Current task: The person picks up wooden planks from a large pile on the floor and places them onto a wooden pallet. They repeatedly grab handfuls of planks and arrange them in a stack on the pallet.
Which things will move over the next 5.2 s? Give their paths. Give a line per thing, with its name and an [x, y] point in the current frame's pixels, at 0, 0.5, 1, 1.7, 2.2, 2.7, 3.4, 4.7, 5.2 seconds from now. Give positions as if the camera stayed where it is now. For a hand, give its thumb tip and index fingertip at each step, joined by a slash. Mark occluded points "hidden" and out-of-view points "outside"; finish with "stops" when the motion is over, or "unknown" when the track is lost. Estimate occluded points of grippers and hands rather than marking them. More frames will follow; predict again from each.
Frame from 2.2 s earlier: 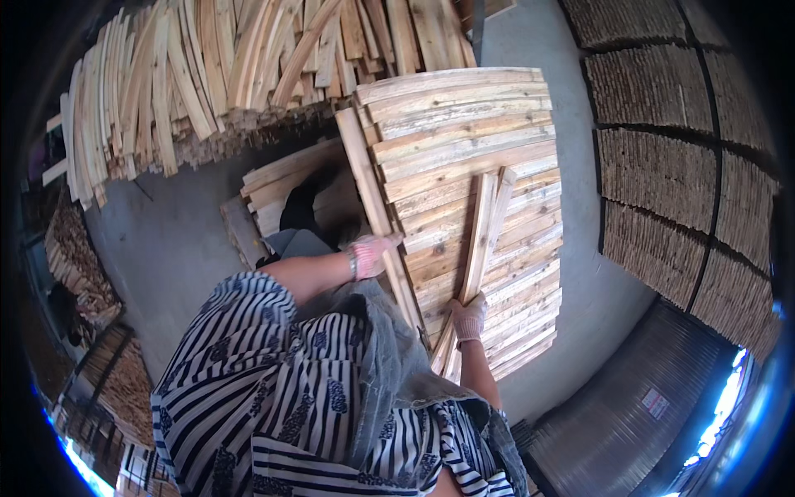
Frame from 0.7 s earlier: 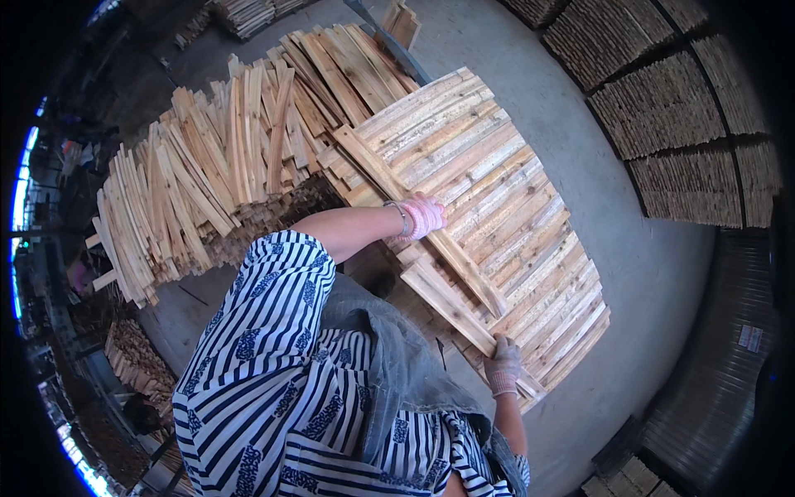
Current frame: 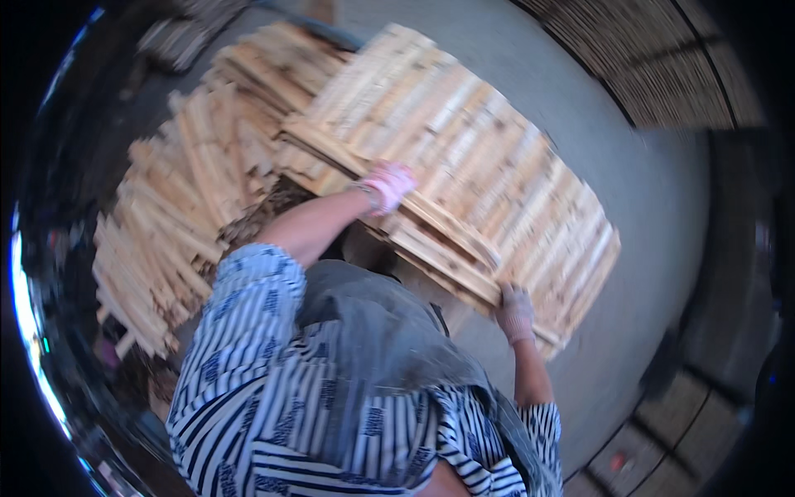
long wooden slats: [388, 196] [397, 199] [401, 200] [389, 186] [414, 206] stops
pale wooden slats: [466, 276] [489, 306] [492, 295] [491, 286] stops
orange-brown wooden slats: hidden hidden hidden hidden [190, 165] [189, 165] [180, 8] [471, 82] [459, 83]
tan wooden slats: hidden hidden hidden hidden [200, 155] [200, 155] outside [550, 246] [534, 243]
left hand: [373, 203]/[400, 188] [371, 191]/[391, 174] [373, 192]/[392, 180] [404, 190]/[420, 167] [231, 181]/[198, 188] [212, 189]/[193, 189] [227, 83]/[217, 61] [456, 88]/[471, 77] [439, 93]/[464, 83]
right hand: [496, 307]/[501, 286] [496, 298]/[494, 290] [505, 308]/[508, 297] [511, 269]/[522, 240] [346, 222]/[344, 192] [266, 193]/[272, 170] [177, 61]/[227, 11] [552, 271]/[563, 260] [543, 274]/[551, 256]

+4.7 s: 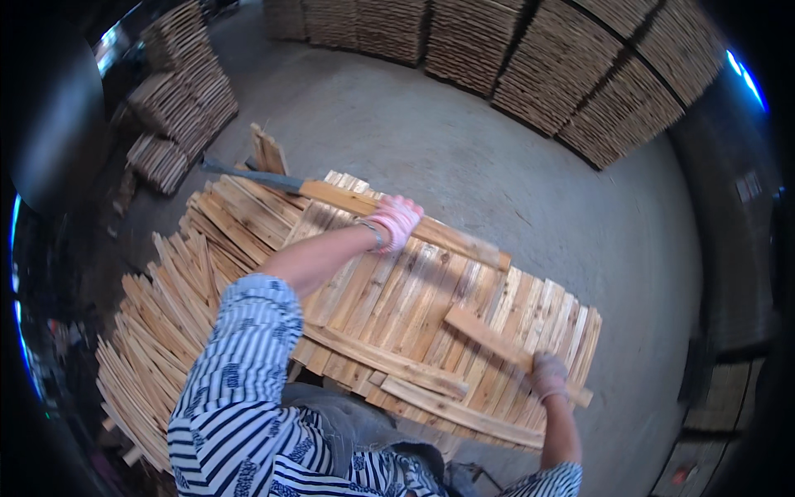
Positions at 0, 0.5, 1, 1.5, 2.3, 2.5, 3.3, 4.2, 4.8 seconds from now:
orange-brown wooden slats: [407, 224] [400, 223] [401, 225] [386, 226] [405, 219] [403, 221] [421, 218] stops
tan wooden slats: [518, 357] [503, 357] [545, 332] [533, 303] [543, 305] stops
left hand: [395, 234]/[408, 217] [383, 238]/[406, 220] [376, 232]/[400, 216] [368, 227]/[385, 210] [393, 236]/[409, 215] [405, 230]/[414, 210] [240, 339]/[213, 341] [212, 324]/[198, 322] [184, 321]/[194, 327]
right hand: [527, 376]/[537, 362] [520, 380]/[525, 361] [562, 348]/[561, 338] [543, 308]/[542, 303] [560, 311]/[562, 295] [560, 308]/[562, 290] [244, 377]/[252, 364] [267, 310]/[293, 318] [244, 335]/[259, 335]

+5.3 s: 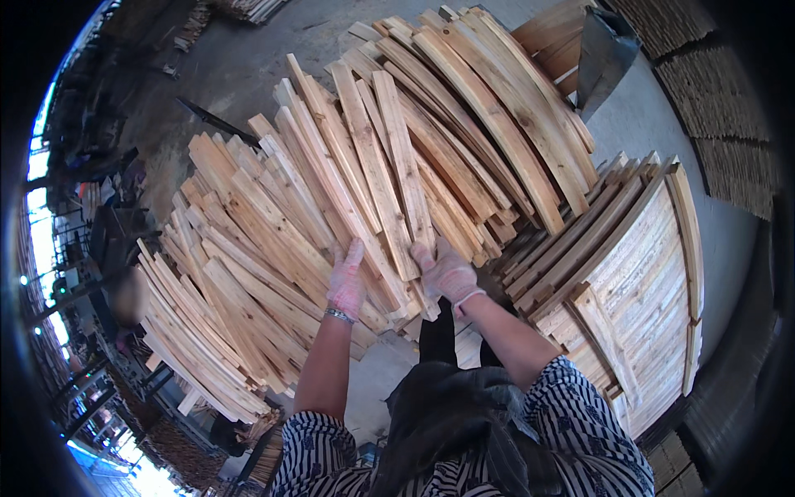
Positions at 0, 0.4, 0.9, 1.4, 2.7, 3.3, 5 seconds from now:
bundle of mixed wooden planks: [360, 193] [365, 197] [367, 199] [395, 253] hidden [757, 324] [659, 278]
left hand: [357, 240]/[344, 241] [359, 243]/[362, 234] [345, 220]/[336, 223] [385, 321]/[384, 301] [713, 382]/[732, 335] [732, 360]/[730, 326] [636, 270]/[629, 214]
right hand: [413, 250]/[439, 245] [401, 210]/[420, 203] [366, 217]/[396, 191] [417, 308]/[412, 297] [714, 369]/[749, 322] [710, 362]/[718, 318] [637, 289]/[659, 280]

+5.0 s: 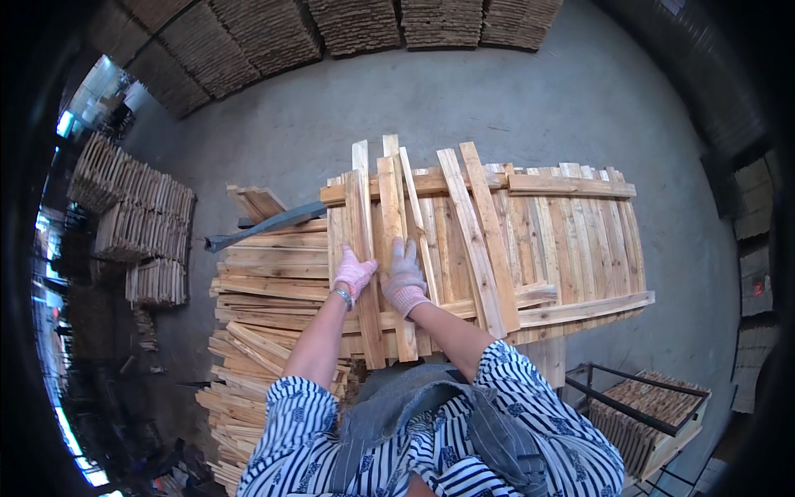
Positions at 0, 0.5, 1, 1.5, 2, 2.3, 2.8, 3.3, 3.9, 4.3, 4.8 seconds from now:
bundle of mixed wooden planks: [385, 248] [350, 263] [350, 263] [338, 266] [338, 255] [338, 255] [340, 271] [347, 265] stops
pale yellow wooden planks: [393, 236] [400, 232] [390, 248] [416, 250] [559, 257] [551, 249] stops
pair of wooden planks: [481, 239] [481, 239] [481, 239] [481, 239] [481, 239] [482, 238] [476, 232] [476, 232] [476, 232] [487, 239] [422, 244]
left hand: [378, 262]/[345, 245] [350, 258]/[343, 247] [352, 257]/[324, 247] [359, 259]/[322, 243] [436, 247]/[411, 238] [407, 260]/[374, 240] [343, 260]/[323, 261] [347, 261]/[329, 256] [340, 259]/[327, 262] [340, 259]/[330, 260] [344, 254]/[334, 256]
right hand: [385, 271]/[403, 240] [357, 265]/[372, 230] [377, 270]/[408, 239] [418, 276]/[436, 252] [552, 284]/[578, 261] [477, 264]/[493, 232] [410, 244]/[426, 210] [356, 269]/[372, 243] [411, 240]/[427, 216] [483, 241]/[506, 233] [407, 256]/[438, 240]

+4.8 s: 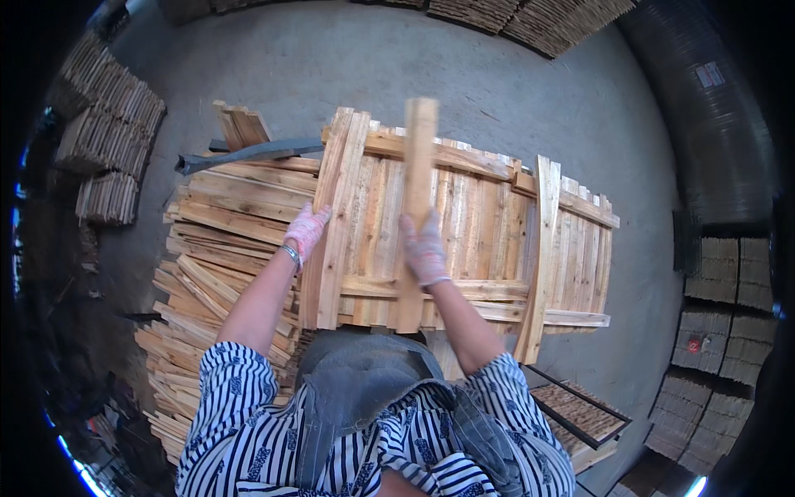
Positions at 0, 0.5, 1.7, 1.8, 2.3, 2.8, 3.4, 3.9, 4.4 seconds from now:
pale yellow wooden planks: [542, 258] [542, 258] [512, 237] [499, 226] [368, 195] [341, 200] stops
pair of wooden planks: [417, 214] [355, 220] stops
bundle of reddish wooden planks: hidden hidden hidden hidden [234, 304] [234, 304] [224, 291] [220, 307] [197, 319]
left hand: [328, 205]/[313, 203] [325, 209]/[311, 207] [322, 209]/[289, 198] [335, 220]/[302, 204] [313, 365]/[293, 359] [289, 357]/[300, 348] [299, 335]/[304, 326] [254, 315]/[271, 312] [216, 319]/[239, 315]
right hand: [400, 223]/[431, 213] [346, 225]/[373, 213] [503, 238]/[515, 216] [486, 222]/[494, 204] [354, 157]/[383, 146] [266, 277]/[264, 243] [248, 318]/[256, 291] [240, 292]/[253, 295] [226, 304]/[240, 308]

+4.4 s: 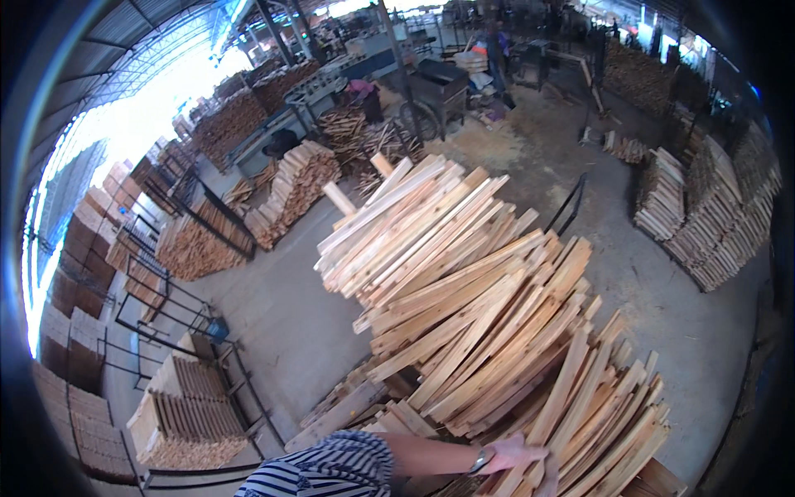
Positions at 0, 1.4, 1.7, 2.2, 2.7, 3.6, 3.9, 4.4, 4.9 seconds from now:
bundle of reddish wooden planks: [565, 404] hidden hidden hidden outside outside outside outside outside

